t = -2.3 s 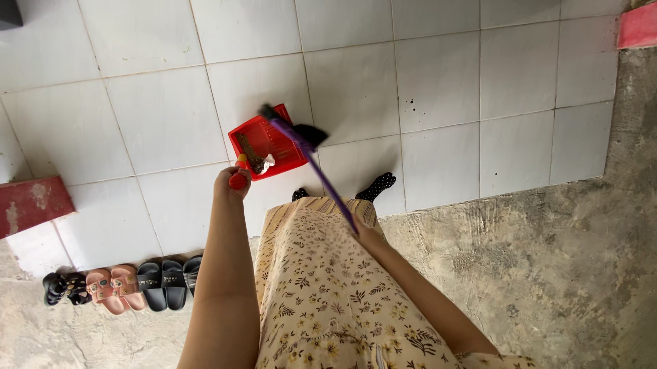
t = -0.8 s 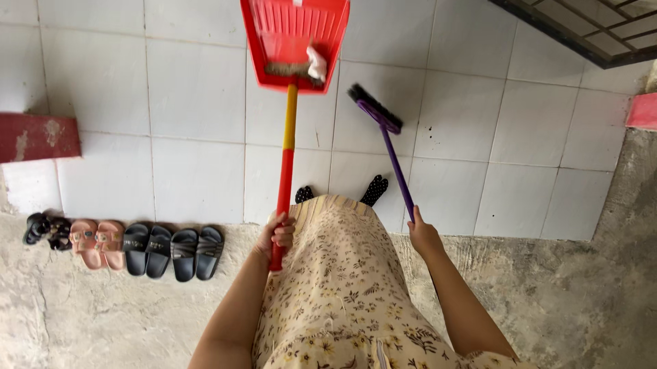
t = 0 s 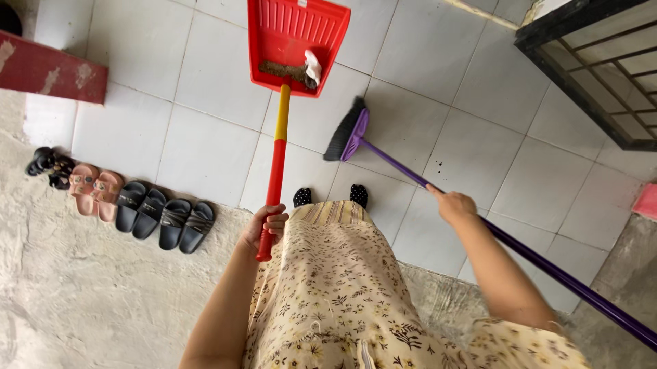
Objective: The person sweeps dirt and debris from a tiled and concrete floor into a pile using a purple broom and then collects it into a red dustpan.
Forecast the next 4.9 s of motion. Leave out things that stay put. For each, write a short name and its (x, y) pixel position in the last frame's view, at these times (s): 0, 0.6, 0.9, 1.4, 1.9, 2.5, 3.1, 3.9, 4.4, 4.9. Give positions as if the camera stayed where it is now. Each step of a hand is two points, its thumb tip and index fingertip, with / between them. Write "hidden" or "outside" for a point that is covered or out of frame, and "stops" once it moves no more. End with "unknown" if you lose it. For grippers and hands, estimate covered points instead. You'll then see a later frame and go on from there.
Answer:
purple broom: (354, 133) (302, 160) (363, 124) (226, 76) (326, 103) (320, 136) (366, 28) (410, 75) (412, 110) (427, 121)
red long-handled dustpan: (295, 47) (268, 39) (238, 42) (154, 26) (151, 35) (241, 27) (252, 21) (333, 35) (338, 85) (332, 114)
left hand: (276, 205)/(273, 211) (270, 185)/(287, 185) (263, 195)/(279, 193) (235, 199)/(251, 187) (230, 202)/(244, 191) (269, 195)/(288, 185) (278, 194)/(299, 182) (280, 184)/(302, 184) (264, 193)/(284, 197) (267, 191)/(281, 197)
right hand: (443, 200)/(425, 188) (401, 181)/(385, 180) (484, 151)/(454, 145) (322, 122)/(312, 115) (440, 147)/(422, 141) (428, 157)/(407, 152) (440, 115)/(437, 103) (434, 180)/(436, 166) (424, 215)/(427, 202) (433, 244)/(436, 233)

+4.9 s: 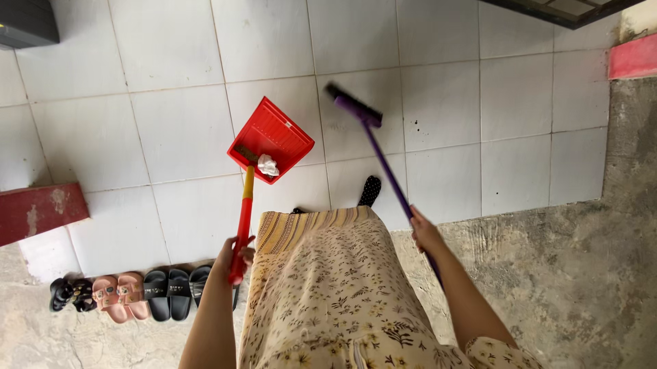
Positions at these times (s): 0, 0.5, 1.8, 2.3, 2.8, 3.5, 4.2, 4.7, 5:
purple broom: (357, 109) (382, 109) (307, 91) (246, 147) (310, 129) (250, 144) (272, 130) (260, 126) (236, 171)
red long-handled dustpan: (268, 140) (268, 158) (261, 156) (248, 164) (247, 161) (243, 159) (235, 178) stops
left hand: (239, 237)/(254, 236) (250, 195)/(253, 193) (232, 189)/(240, 187) (229, 187)/(233, 186) (231, 192)/(235, 191) (229, 194)/(235, 195) (214, 220)/(224, 216) (219, 218)/(227, 215) (220, 219)/(228, 217)
right hand: (412, 220)/(412, 207) (411, 196)/(420, 180) (388, 221)/(393, 207) (338, 245)/(337, 218) (378, 232)/(377, 207) (331, 230)/(335, 233) (355, 215)/(349, 189) (370, 228)/(366, 200) (340, 245)/(337, 220)

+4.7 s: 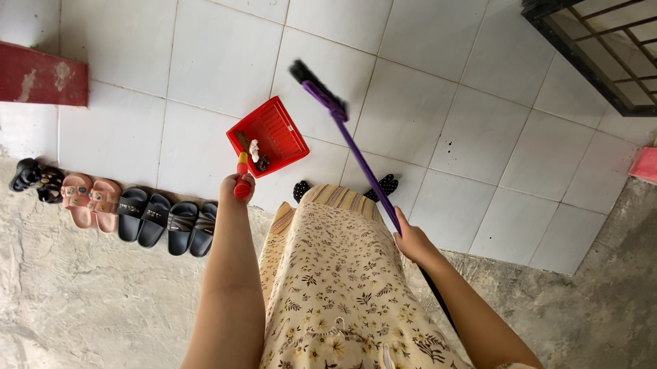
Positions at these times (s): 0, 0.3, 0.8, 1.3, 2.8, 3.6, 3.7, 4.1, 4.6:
purple broom: (322, 96) (278, 131) (320, 101) (281, 80) (222, 140) (197, 169) (231, 164) (316, 97) (309, 87)
red long-handled dustpan: (267, 138) (264, 140) (263, 145) (258, 153) (146, 51) (103, 49) (111, 46) (171, 11) (205, 7)
left hand: (239, 171)/(248, 171) (240, 172)/(247, 173) (223, 190)/(234, 188) (219, 201)/(231, 199) (193, 212)/(211, 192) (173, 210)/(190, 184) (178, 209)/(195, 184) (221, 184)/(236, 163) (246, 179)/(258, 156)
right hand: (394, 237)/(398, 208) (355, 241)/(359, 216) (387, 219)/(388, 195) (391, 210)/(390, 181) (328, 174)/(319, 166) (315, 180)/(302, 175) (336, 169)/(331, 169) (442, 147)/(421, 137) (402, 157)/(394, 145)

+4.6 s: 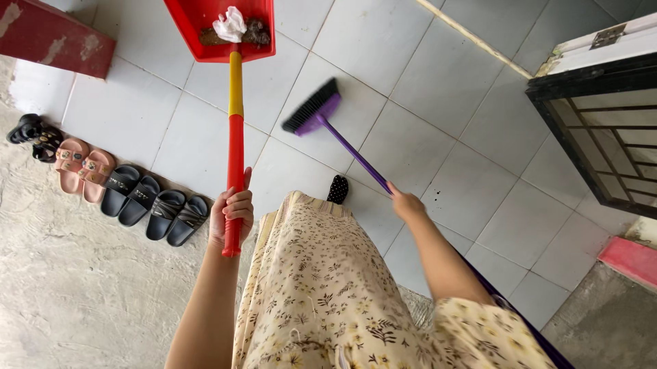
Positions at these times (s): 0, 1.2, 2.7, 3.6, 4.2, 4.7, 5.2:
purple broom: (316, 111) (370, 64) (445, 113) (420, 139) (311, 127) (298, 118) (393, 106)
red long-handled dustpan: (226, 23) (237, 9) (305, 111) (298, 138) (293, 132) (288, 131) (277, 137)
left hand: (231, 189)/(248, 169) (241, 186)/(257, 168) (233, 211)/(248, 212) (256, 173)/(259, 179) (273, 147)/(272, 147) (266, 149)/(264, 149) (238, 159)/(243, 163)
right hand: (393, 195)/(388, 182) (436, 167)/(435, 154) (424, 244)/(433, 235) (413, 256)/(418, 252) (334, 260)/(343, 235) (324, 249)/(334, 225) (389, 231)/(401, 208)

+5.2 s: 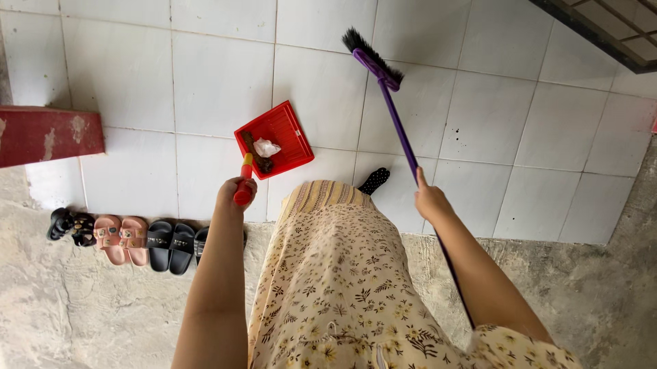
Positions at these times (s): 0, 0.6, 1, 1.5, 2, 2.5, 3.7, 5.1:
purple broom: (376, 67) (321, 91) (292, 133) (312, 122) (302, 50) (225, 126) (334, 76) outside
red long-handled dustpan: (273, 140) (275, 140) (267, 140) (263, 141) (255, 155) (242, 160) (126, 44) (90, 52)
left hand: (244, 176)/(251, 178) (243, 174)/(251, 176) (245, 176)/(251, 178) (245, 178)/(249, 180) (227, 198)/(238, 196) (220, 203)/(230, 200) (231, 195)/(231, 193) (189, 180)/(204, 184)
right hand: (414, 194)/(419, 167) (397, 238)/(400, 209) (368, 239)/(367, 222) (378, 226)/(379, 211) (386, 176)/(385, 146) (348, 224)/(340, 195) (412, 150)/(407, 132) (344, 64)/(338, 48)

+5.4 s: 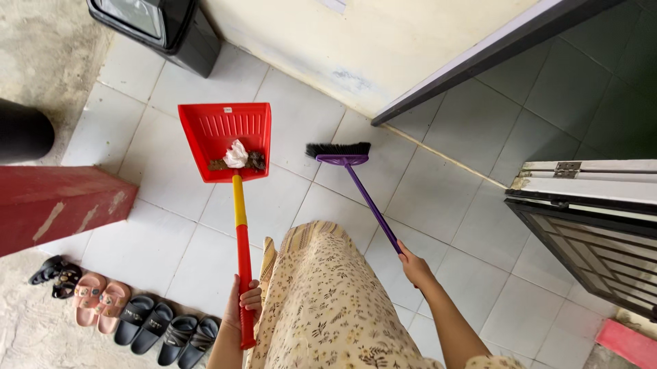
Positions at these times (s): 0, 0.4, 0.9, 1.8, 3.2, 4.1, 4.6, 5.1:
purple broom: (341, 157) (366, 162) (320, 147) (447, 165) (565, 150) (481, 183) (471, 181) (420, 190)
red long-handled dustpan: (229, 141) (255, 152) (263, 156) (343, 182) (412, 171) (414, 172) (401, 165) (385, 168)
left hand: (236, 272)/(248, 285) (243, 279)/(254, 294) (251, 281)/(261, 297) (309, 292)/(316, 309) (354, 260)/(359, 276) (352, 255)/(358, 271) (340, 254)/(351, 269) (335, 264)/(345, 276)
right hand: (399, 251)/(398, 236) (394, 256)/(397, 242) (377, 243)/(372, 228) (465, 262)/(466, 247) (536, 240)/(540, 232) (465, 279)/(470, 268) (458, 272)/(467, 259) (434, 296)/(437, 278)

